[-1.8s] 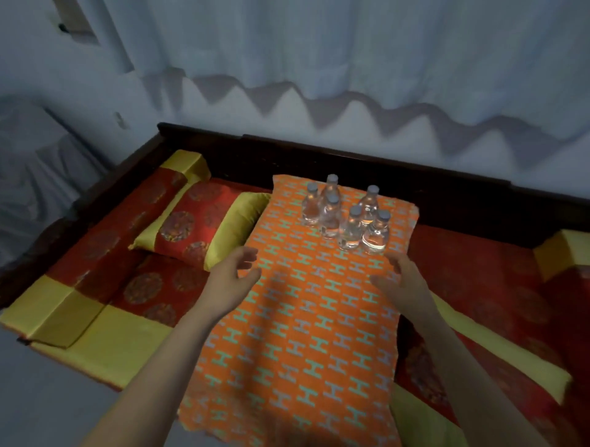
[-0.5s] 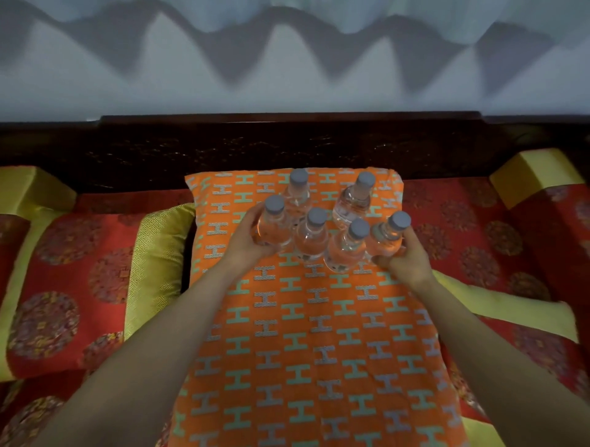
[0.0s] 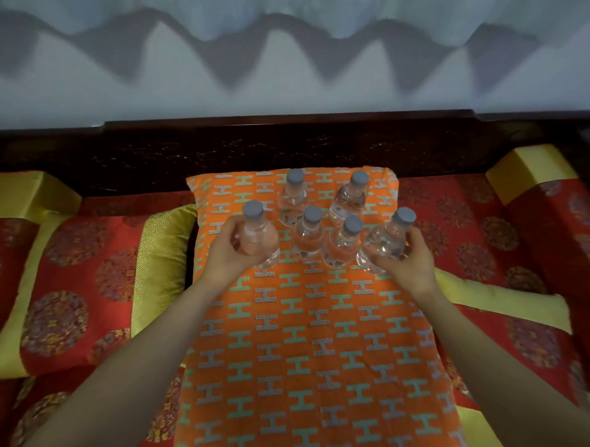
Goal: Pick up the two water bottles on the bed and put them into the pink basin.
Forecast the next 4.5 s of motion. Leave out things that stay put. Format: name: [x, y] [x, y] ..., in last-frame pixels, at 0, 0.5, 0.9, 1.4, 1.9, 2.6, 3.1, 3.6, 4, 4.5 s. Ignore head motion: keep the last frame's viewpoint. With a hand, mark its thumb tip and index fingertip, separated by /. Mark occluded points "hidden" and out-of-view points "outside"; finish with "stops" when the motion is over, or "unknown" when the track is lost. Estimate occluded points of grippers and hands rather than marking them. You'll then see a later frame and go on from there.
small clear water bottle with grey cap: [258, 237] [327, 225] outside outside outside outside outside outside outside outside
small clear water bottle with grey cap: [385, 242] [500, 246] outside hidden hidden hidden outside outside outside outside
left hand: [274, 256]/[255, 222] [333, 244]/[321, 196] outside/[568, 236] outside outside outside outside outside outside outside
right hand: [367, 255]/[389, 229] [450, 260]/[489, 223] outside unknown

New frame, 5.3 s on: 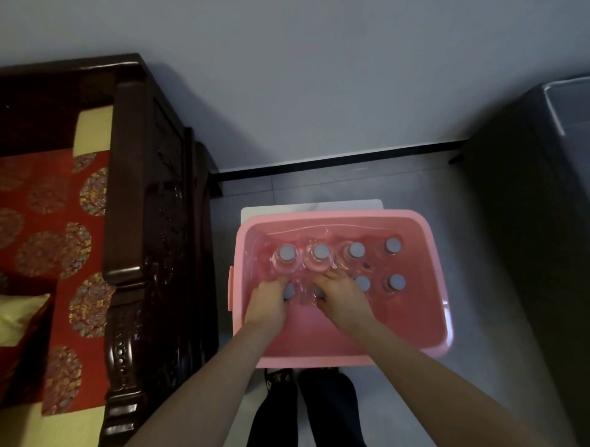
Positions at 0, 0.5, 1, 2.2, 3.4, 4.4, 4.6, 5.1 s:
small clear water bottle with grey cap: [289, 292] [292, 291] [282, 327] hidden hidden hidden hidden hidden
small clear water bottle with grey cap: [316, 291] [320, 289] [321, 324] hidden hidden hidden hidden hidden
left hand: [280, 298]/[291, 285] [289, 295]/[294, 277] [136, 177]/[143, 171] unknown
right hand: [326, 298]/[316, 290] [321, 298]/[312, 272] [262, 155]/[265, 130] unknown

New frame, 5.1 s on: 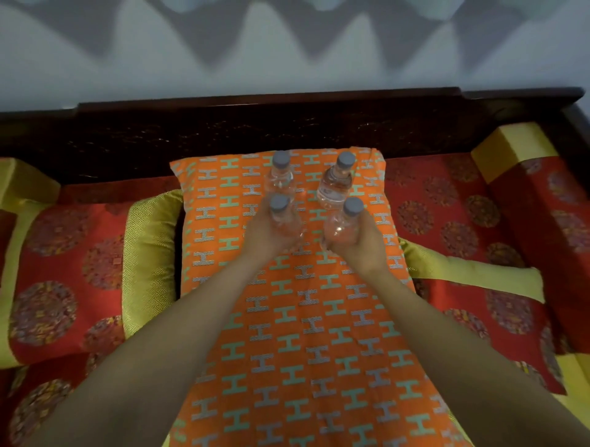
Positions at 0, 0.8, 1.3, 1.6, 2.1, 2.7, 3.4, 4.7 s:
small clear water bottle with grey cap: [286, 221] [436, 276] outside outside outside outside outside outside
small clear water bottle with grey cap: [343, 224] outside outside outside outside outside outside outside
left hand: [305, 233]/[283, 205] [475, 312]/[460, 262] outside outside outside outside outside outside
right hand: [324, 240]/[343, 215] [564, 359]/outside outside outside outside outside outside outside

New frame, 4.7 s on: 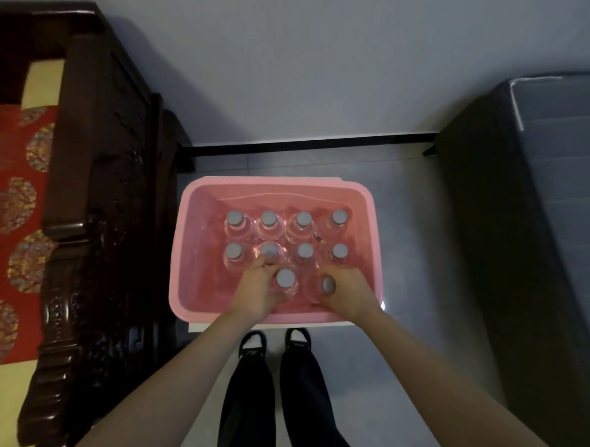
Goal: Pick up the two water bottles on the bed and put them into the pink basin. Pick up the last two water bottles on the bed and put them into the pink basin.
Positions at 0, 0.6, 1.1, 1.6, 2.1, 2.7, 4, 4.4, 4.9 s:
left hand: [292, 298]/[287, 272] [297, 295]/[304, 275] [294, 286]/[299, 285] [276, 245]/[274, 227] unknown
right hand: [323, 297]/[318, 279] [332, 285]/[326, 285] [336, 287]/[329, 282] [331, 233]/[327, 228] unknown

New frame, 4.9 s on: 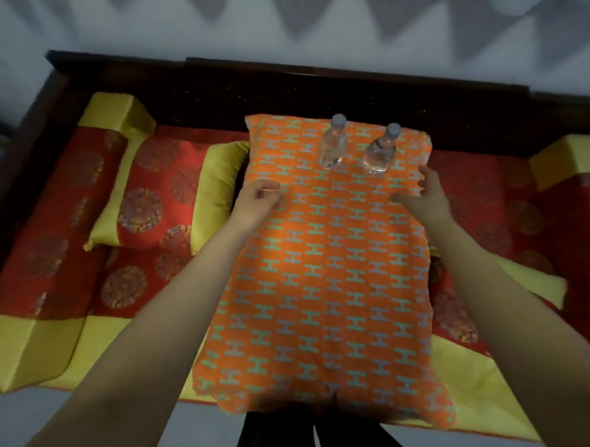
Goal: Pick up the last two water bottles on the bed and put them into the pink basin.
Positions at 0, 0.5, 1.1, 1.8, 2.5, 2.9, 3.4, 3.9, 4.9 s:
small clear water bottle with grey cap: [333, 144] [333, 144] [329, 150] [311, 180] [467, 302] outside outside outside outside
small clear water bottle with grey cap: [381, 151] [381, 151] [382, 154] [403, 190] outside outside outside outside outside
left hand: [282, 192]/[280, 186] [329, 156]/[313, 119] [337, 162]/[327, 137] [330, 191]/[307, 170] [498, 344]/[485, 297] outside outside outside outside
right hand: [389, 193]/[420, 166] [370, 165]/[403, 134] [368, 160]/[386, 144] [389, 193]/[408, 175] outside outside outside outside outside

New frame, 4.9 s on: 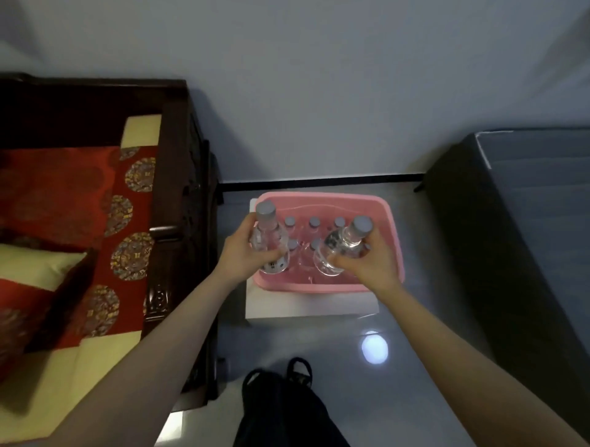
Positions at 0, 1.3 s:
small clear water bottle with grey cap: [341, 247] [303, 274]
left hand: [285, 253]/[272, 219] [277, 264]/[279, 269]
right hand: [327, 259]/[347, 227] [310, 278]/[308, 274]

